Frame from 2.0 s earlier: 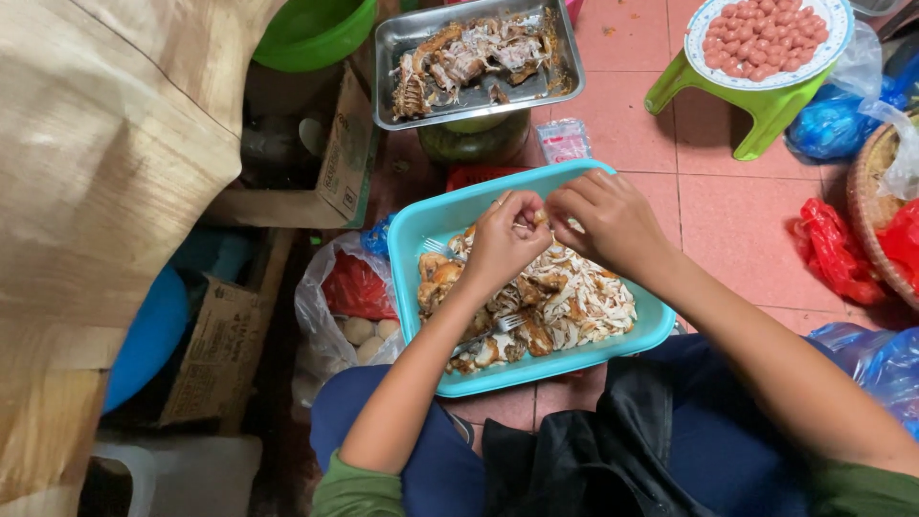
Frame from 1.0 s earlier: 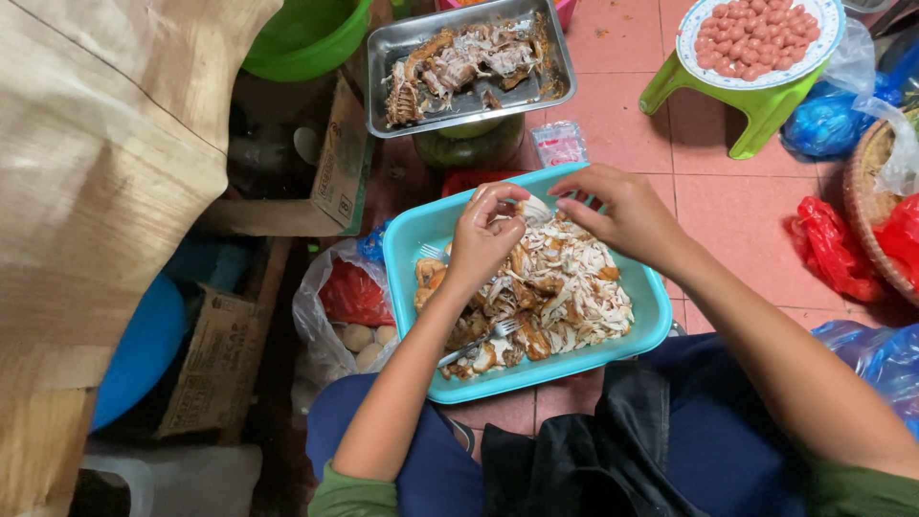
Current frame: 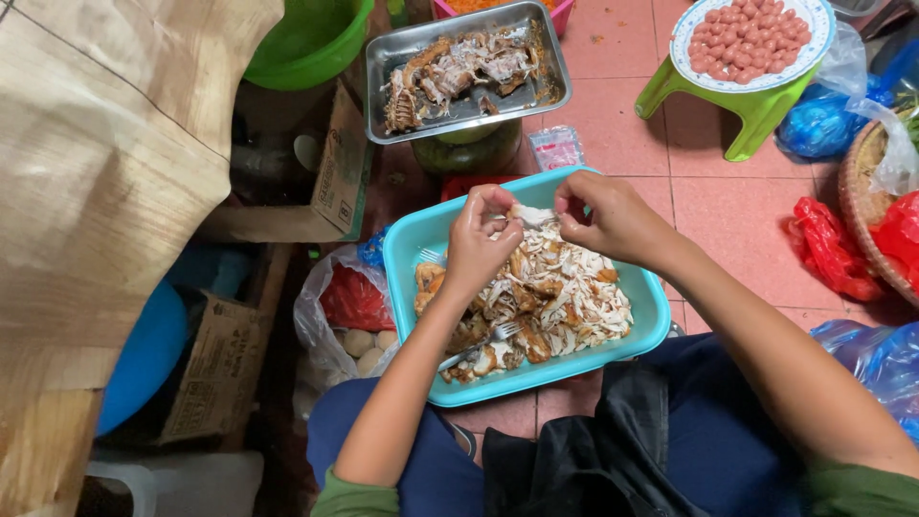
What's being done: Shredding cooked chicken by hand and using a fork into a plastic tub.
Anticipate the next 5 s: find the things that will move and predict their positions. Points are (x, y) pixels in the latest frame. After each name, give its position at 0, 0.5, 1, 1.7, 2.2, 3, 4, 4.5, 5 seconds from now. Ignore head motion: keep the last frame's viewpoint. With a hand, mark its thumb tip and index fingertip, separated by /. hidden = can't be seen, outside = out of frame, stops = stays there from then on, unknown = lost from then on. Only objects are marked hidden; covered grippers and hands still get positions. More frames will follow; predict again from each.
small white chicken piece: (531, 215) (537, 225) (490, 198) (530, 227) (533, 221) hidden hidden hidden hidden
left hand: (521, 223)/(510, 201) (543, 233)/(536, 213) (482, 195)/(473, 185) (538, 241)/(532, 220) (539, 234)/(527, 220) (455, 242)/(434, 174) (390, 225)/(330, 176) stops
right hand: (564, 221)/(565, 206) (549, 245)/(559, 227) (566, 222)/(569, 193) (538, 231)/(546, 221) (548, 225)/(547, 216) (609, 226)/(612, 166) (746, 181)/(764, 141) (731, 179)/(758, 143) (732, 181)/(760, 141)

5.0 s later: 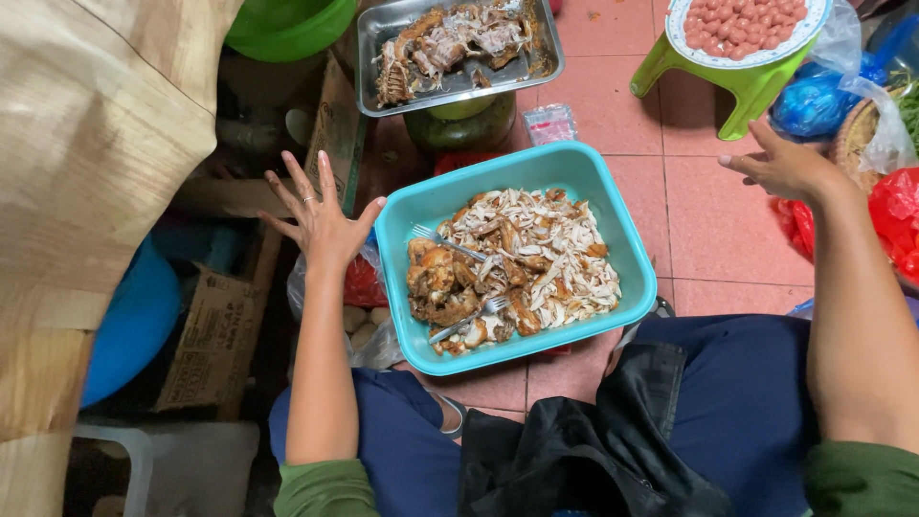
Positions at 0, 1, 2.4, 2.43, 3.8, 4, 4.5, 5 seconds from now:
small pale chicken shred: hidden hidden hidden hidden (535, 226) (534, 225) (537, 199) hidden
left hand: (383, 202)/(322, 155) (382, 201)/(320, 154) (380, 202)/(322, 158) (381, 202)/(323, 158) (521, 246)/(519, 209) (530, 236)/(530, 219) (536, 208)/(531, 201) (524, 236)/(543, 231)
right hand: (728, 163)/(758, 124) (727, 163)/(756, 124) (725, 169)/(748, 130) (725, 169)/(748, 130) (554, 231)/(549, 228) (543, 231)/(537, 238) (535, 205)/(537, 193) (561, 232)/(570, 221)

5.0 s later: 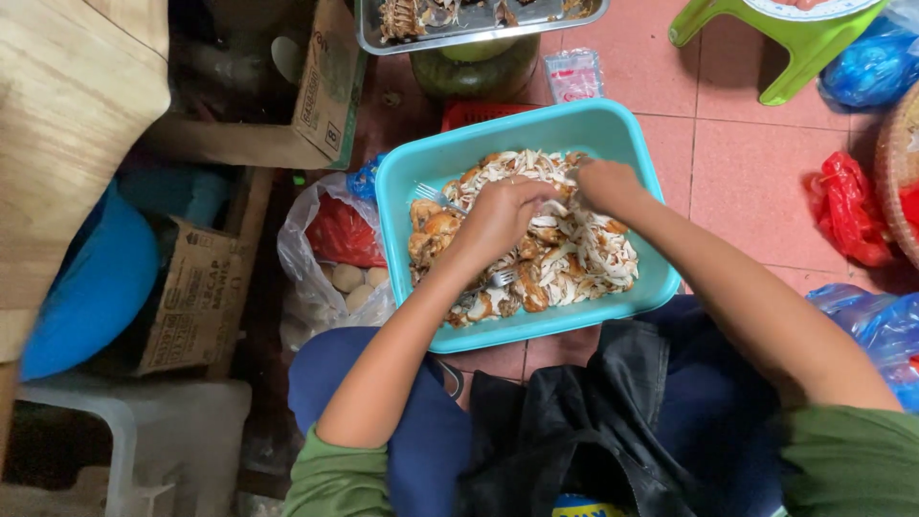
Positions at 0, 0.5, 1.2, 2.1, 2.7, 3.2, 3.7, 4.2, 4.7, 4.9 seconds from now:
long pale chicken strip: hidden hidden hidden hidden hidden (530, 236) (525, 179) (523, 176) (509, 190) (512, 189)
left hand: (536, 203)/(558, 197) (496, 187)/(503, 156) (529, 190)/(525, 182) (506, 160)/(483, 118) (493, 163)/(472, 129) (488, 169)/(470, 144) (511, 208)/(491, 163) (484, 205)/(488, 191) (483, 204)/(484, 194) (483, 205)/(483, 197)
right hand: (573, 195)/(583, 182) (533, 212)/(531, 195) (534, 183)/(532, 169) (595, 160)/(603, 160) (527, 253)/(543, 233) (548, 224)/(555, 221) (567, 184)/(579, 162) (582, 162)/(573, 123) (537, 213)/(539, 146) (532, 208)/(534, 172)

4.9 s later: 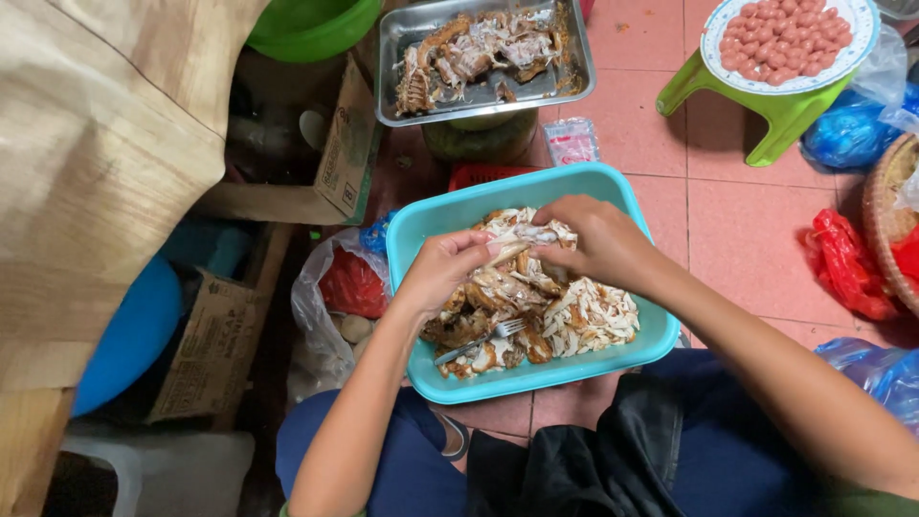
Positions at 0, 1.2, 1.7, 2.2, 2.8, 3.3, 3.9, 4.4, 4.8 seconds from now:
left hand: (493, 252)/(493, 244) (471, 286)/(479, 252) (465, 218)/(467, 214) (546, 270)/(519, 197) (544, 259)/(517, 194) (553, 282)/(528, 243) (489, 264)/(469, 231) (487, 262)/(468, 229) (491, 257)/(488, 234)
right hand: (538, 256)/(540, 223) (577, 259)/(571, 235) (594, 206)/(590, 188) (570, 224)/(565, 197) (566, 240)/(562, 215) (561, 237)/(559, 214) (555, 234)/(568, 226) (556, 272)/(561, 267) (550, 248)/(552, 244)

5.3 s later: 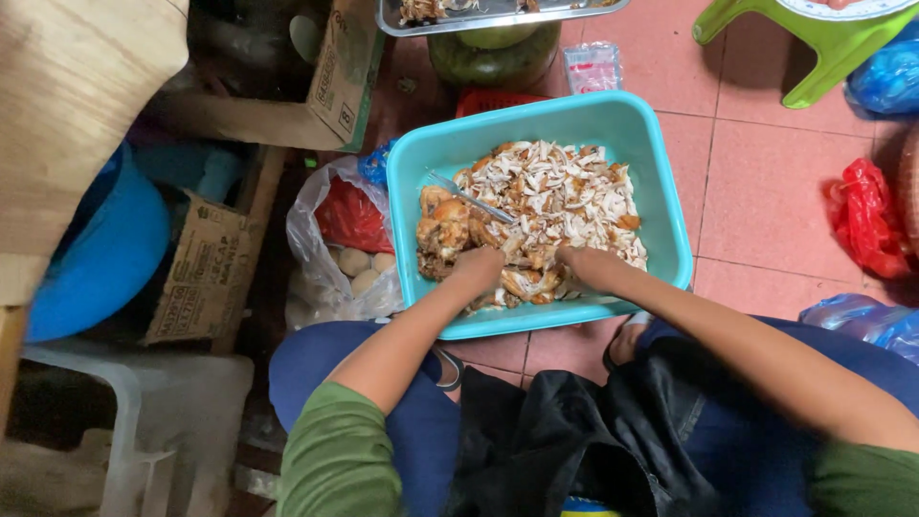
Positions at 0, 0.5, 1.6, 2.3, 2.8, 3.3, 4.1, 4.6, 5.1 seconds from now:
browned chicken piece with skin: (531, 267) (531, 258) (520, 108) (555, 178) (508, 207) (537, 220) (561, 216) (572, 176) (520, 199)
left hand: (494, 280)/(492, 269) (501, 246)/(509, 241) (483, 132)/(480, 100) (474, 195)/(483, 167) (492, 212)/(484, 189) (535, 229)/(529, 207) (544, 217)/(547, 201) (535, 212)/(539, 200) (524, 212)/(528, 189)
right hand: (570, 276)/(562, 262) (562, 269)/(557, 252) (591, 132)/(589, 122) (671, 195)/(661, 158) (580, 268)/(579, 240) (551, 222)/(553, 200) (566, 199)/(561, 195) (620, 122)/(615, 111) (645, 140)/(634, 133)

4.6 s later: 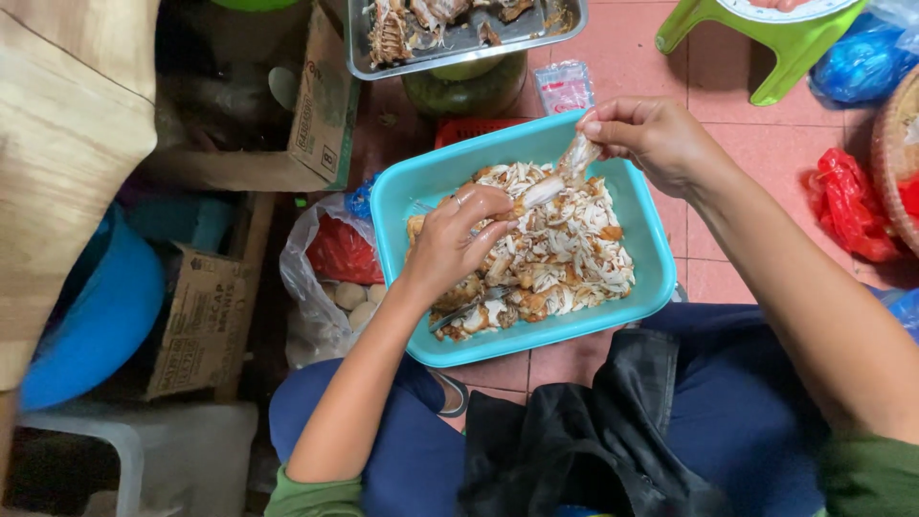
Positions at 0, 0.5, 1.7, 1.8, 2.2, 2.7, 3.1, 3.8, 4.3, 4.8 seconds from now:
browned chicken piece with skin: (543, 187) (495, 214) (508, 191) (507, 192) (508, 194) (512, 196) (515, 215) (508, 177) (507, 176) (507, 185)
left hand: (512, 223)/(514, 211) (504, 223)/(505, 202) (510, 201)/(503, 186) (510, 203)/(503, 188) (512, 205)/(505, 190) (511, 207)/(508, 190) (502, 226)/(511, 216) (482, 174)/(484, 170) (487, 176)/(495, 172) (501, 192)/(506, 187)
right hand: (589, 131)/(583, 121) (616, 145)/(606, 140) (524, 185)/(533, 180) (526, 189)/(532, 182) (529, 193)/(535, 183) (524, 196)/(531, 186) (536, 211)/(543, 209) (521, 195)/(518, 157) (525, 188)/(526, 162) (518, 181)/(513, 167)

